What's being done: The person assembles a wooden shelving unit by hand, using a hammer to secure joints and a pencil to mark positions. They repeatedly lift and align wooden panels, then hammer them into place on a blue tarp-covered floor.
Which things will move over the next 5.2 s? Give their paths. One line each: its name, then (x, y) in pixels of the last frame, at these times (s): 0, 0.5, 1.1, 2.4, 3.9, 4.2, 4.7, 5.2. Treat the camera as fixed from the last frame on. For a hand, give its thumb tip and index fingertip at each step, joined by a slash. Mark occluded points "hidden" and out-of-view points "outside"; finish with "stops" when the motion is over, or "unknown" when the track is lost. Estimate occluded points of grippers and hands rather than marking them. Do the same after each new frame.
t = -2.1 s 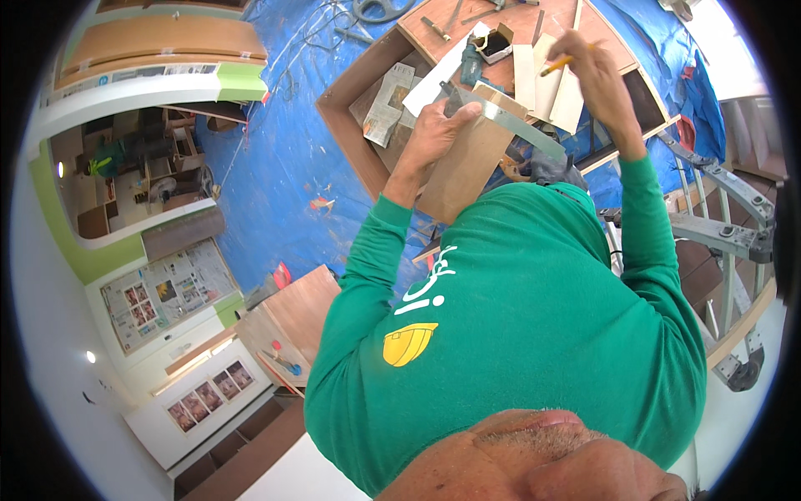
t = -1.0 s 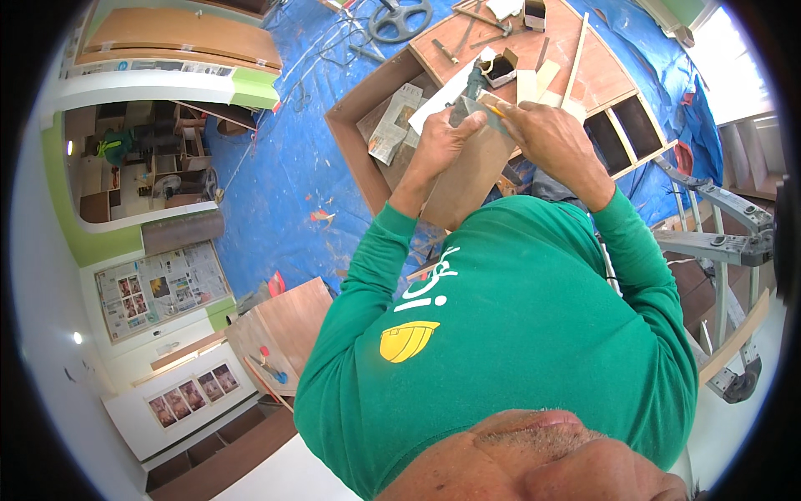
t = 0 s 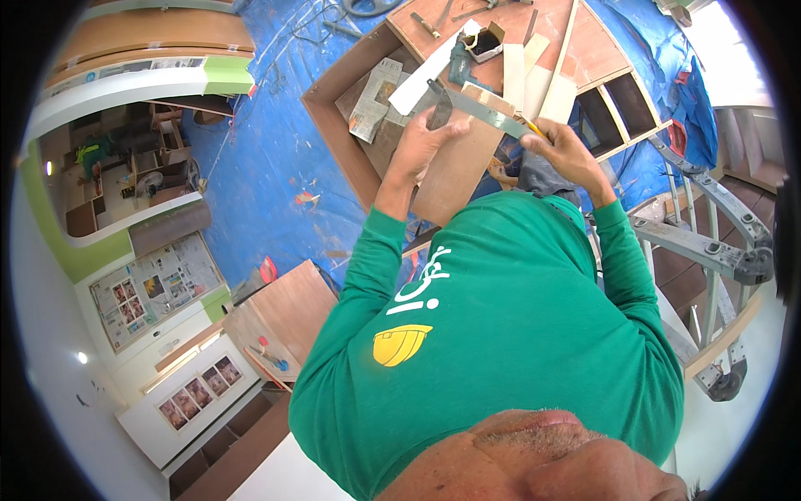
short plywood board: (458, 160) (474, 187) (457, 235) (439, 292) (412, 305) (424, 278) (440, 236) (447, 230)
metal try square: (478, 110) (545, 103) (542, 64) (544, 49) (544, 49) (544, 49) hidden hidden
yellow pencil: (536, 129) (573, 107) hidden hidden hidden hidden hidden hidden
hand saw with wooden handle: (497, 168) (497, 168) (497, 168) (497, 168) (497, 168) (497, 168) (497, 168) (457, 167)
left hand: (465, 128)/(457, 114) (469, 176)/(470, 176) (444, 227)/(443, 230) (429, 295)/(426, 294) (400, 298)/(403, 300) (414, 275)/(415, 276) (431, 240)/(428, 238) (442, 234)/(437, 231)
right hand: (524, 135)/(525, 141) (564, 113)/(557, 117) (538, 77)/(533, 86) (564, 58)/(556, 53) (668, 223)/(664, 209) (590, 203)/(593, 190) (502, 174)/(510, 152) (497, 183)/(502, 167)

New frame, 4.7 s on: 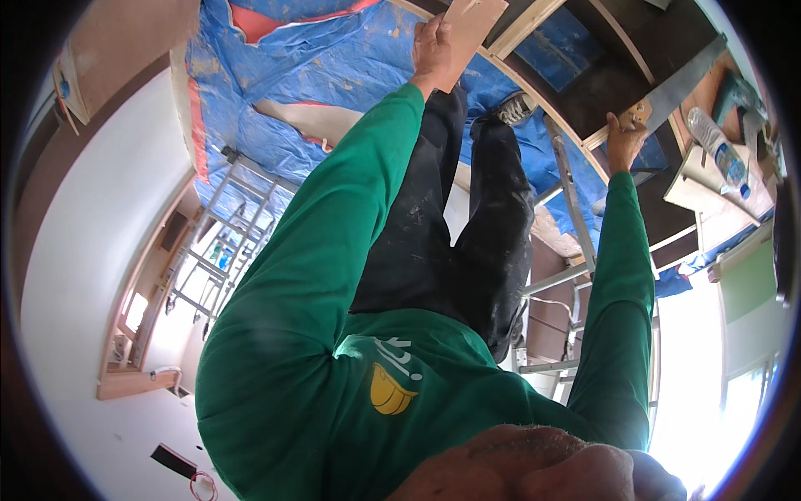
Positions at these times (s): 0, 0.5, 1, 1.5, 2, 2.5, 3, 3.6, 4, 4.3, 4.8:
short plywood board: (466, 35) (485, 43) (410, 15) (410, 14) (406, 20) (405, 23) (402, 27) (416, 27) (408, 28) (436, 48) (479, 70)
hand saw with wooden handle: (670, 94) (682, 126) (544, 36) (480, 48) (497, 49) (499, 59) outside (489, 53) outside outside (478, 11)
left hand: (448, 25)/(444, 13) (472, 37)/(469, 24) (399, 5)/(389, 10) outside outside outside outside outside outside (460, 3)/(457, 5) (491, 15)/(487, 18)
right hand: (607, 112)/(638, 123) (646, 177)/(663, 178) (571, 138)/(590, 115) (540, 129)/(549, 98) (551, 132)/(561, 99) (549, 131)/(554, 100) (452, 20)/(464, 6) (544, 138)/(552, 102) outside (455, 7)/outside (502, 24)/(508, 11)

